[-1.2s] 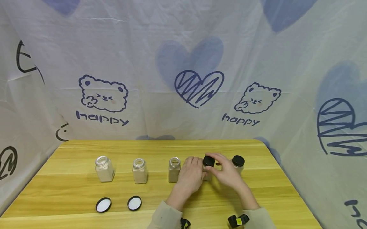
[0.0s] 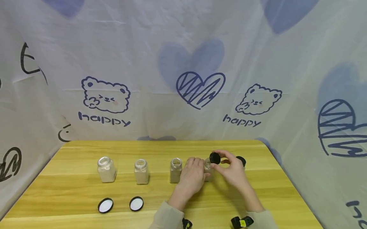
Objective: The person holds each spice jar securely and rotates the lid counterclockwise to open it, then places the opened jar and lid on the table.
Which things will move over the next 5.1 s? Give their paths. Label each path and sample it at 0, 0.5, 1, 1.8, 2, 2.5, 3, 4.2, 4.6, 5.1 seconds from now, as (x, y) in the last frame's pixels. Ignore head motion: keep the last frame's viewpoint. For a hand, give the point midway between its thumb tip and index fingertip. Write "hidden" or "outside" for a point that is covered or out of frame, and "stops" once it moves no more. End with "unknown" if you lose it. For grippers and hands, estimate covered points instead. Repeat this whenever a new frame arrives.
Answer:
black jar lid: (215, 158) (223, 162) (221, 183) (212, 201) (211, 203) (212, 204) (212, 204) hidden hidden hidden
left hand: (204, 165) (204, 165) (204, 165) (204, 165) (204, 165) (208, 158) (226, 165) (231, 164) stops
right hand: (210, 156) (218, 160) (217, 179) (207, 197) (208, 199) (217, 184) (243, 161) (236, 158) stops

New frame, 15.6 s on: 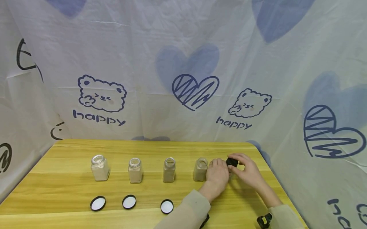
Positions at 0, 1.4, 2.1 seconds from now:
right hand: (225, 158) (229, 156) (234, 158)

